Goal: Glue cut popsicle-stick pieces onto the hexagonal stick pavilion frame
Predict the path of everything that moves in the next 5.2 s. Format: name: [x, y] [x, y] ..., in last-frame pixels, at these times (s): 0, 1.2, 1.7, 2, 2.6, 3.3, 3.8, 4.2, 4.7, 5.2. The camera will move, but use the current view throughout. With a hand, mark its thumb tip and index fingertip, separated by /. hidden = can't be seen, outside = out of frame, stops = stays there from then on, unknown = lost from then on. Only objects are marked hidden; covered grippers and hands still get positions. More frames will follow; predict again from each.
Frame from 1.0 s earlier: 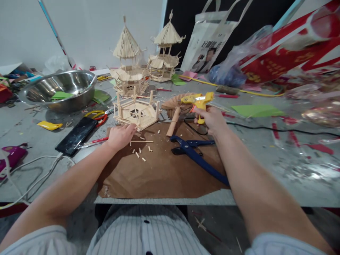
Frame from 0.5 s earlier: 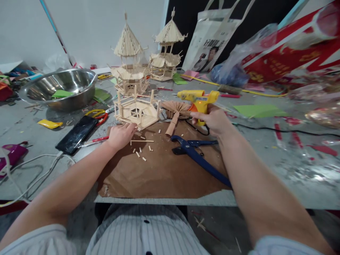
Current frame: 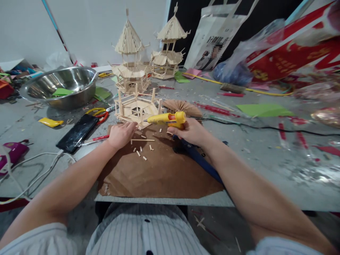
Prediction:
yellow hot glue gun: [173, 118] [163, 123] [164, 124] hidden hidden [164, 122] stops
right hand: [167, 130]/[172, 130] [159, 135]/[159, 129] [160, 134]/[159, 128] unknown

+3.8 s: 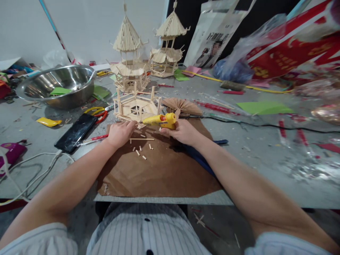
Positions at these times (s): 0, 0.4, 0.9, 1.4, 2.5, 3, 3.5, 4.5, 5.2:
yellow hot glue gun: [164, 120] [163, 120] [163, 120] [163, 120] [163, 122] [164, 121] [168, 116] [200, 96] [196, 107]
left hand: [136, 127]/[134, 125] [136, 127]/[134, 125] [136, 127]/[134, 125] [136, 127]/[134, 125] [136, 127]/[134, 125] [136, 127]/[134, 125] [136, 127]/[133, 125] [136, 127]/[133, 124] [128, 133]/[126, 135]
right hand: [159, 130]/[158, 126] [160, 132]/[160, 128] [158, 131]/[158, 127] [159, 132]/[158, 127] [158, 134]/[157, 126] [159, 132]/[157, 126] [162, 127]/[164, 126] [193, 100]/[189, 104] [192, 112]/[192, 114]

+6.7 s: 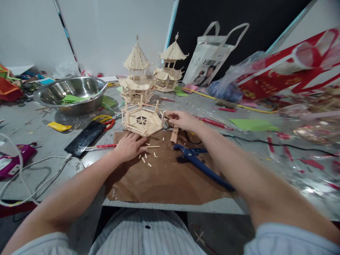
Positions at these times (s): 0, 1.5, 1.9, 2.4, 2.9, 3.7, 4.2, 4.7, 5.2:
left hand: [147, 148]/[146, 140] [143, 143]/[132, 140] [141, 141]/[132, 140] [135, 141]/[132, 139] [136, 143]/[132, 140] [137, 142]/[134, 140] [137, 142]/[134, 141] [139, 144]/[134, 141] [140, 144]/[136, 143]
right hand: [170, 121]/[167, 117] [161, 127]/[158, 127] [170, 129]/[167, 130] [175, 136]/[173, 135] [181, 134]/[177, 135] [174, 123]/[173, 122] [174, 125]/[170, 125] [176, 127]/[167, 125] [173, 125]/[169, 127]

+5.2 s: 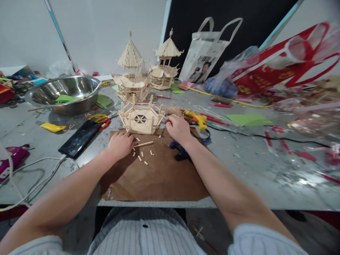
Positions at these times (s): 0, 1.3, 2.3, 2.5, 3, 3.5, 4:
left hand: [136, 143]/[132, 141] [140, 145]/[138, 139] [137, 141]/[131, 138] [136, 139]/[130, 135] [133, 138]/[130, 132] [137, 136]/[130, 131] [133, 135]/[125, 124]
right hand: [169, 122]/[164, 124] [153, 131]/[150, 115] [142, 142]/[139, 120] [141, 143]/[138, 120] [152, 128]/[145, 120] unknown

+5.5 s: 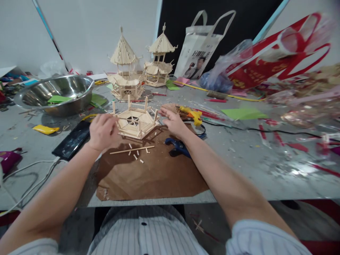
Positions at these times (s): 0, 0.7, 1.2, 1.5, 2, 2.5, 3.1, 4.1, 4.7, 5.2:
hexagonal stick pavilion frame: [134, 121] [133, 124] [132, 125] [131, 126] [128, 126] stops
left hand: [115, 126]/[119, 121] [132, 129]/[129, 120] [137, 114]/[138, 122] [150, 120]/[149, 124] [145, 115]/[150, 126] [146, 133]/[148, 130] [146, 132]/[148, 130] [145, 129]/[147, 129] [145, 123]/[147, 125] [145, 110]/[151, 119]
right hand: [162, 122]/[157, 109] [155, 123]/[157, 129] [149, 127]/[153, 132] [151, 128]/[153, 133] [152, 128]/[153, 134] [150, 128]/[152, 131] [151, 127]/[152, 134] [154, 123]/[152, 128] [156, 126]/[154, 128] [157, 126]/[154, 127]

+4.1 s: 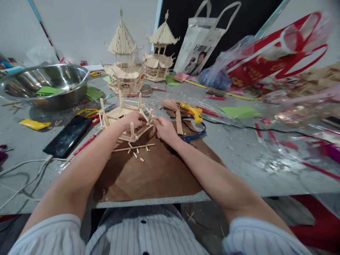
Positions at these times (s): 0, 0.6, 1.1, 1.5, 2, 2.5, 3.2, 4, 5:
hexagonal stick pavilion frame: [125, 121] [126, 120] [126, 122] [126, 122] [126, 123] [129, 121] [129, 121] [129, 121] [135, 116]
short cut popsicle-stick piece: hidden hidden hidden hidden hidden [158, 117] [162, 111] [168, 103] [157, 110]
left hand: [144, 126]/[147, 126] [145, 119]/[146, 121] [146, 106]/[151, 115] [145, 105]/[152, 116] [147, 105]/[152, 117] [148, 108]/[146, 111] outside [147, 99]/[144, 94] [126, 121]/[122, 109]
right hand: [154, 119]/[151, 124] [156, 122]/[154, 125] [156, 123]/[153, 124] [155, 123]/[156, 124] [155, 122]/[155, 124] [158, 117]/[156, 117] [118, 134]/[119, 140] [167, 105]/[163, 110] [155, 109]/[155, 113]

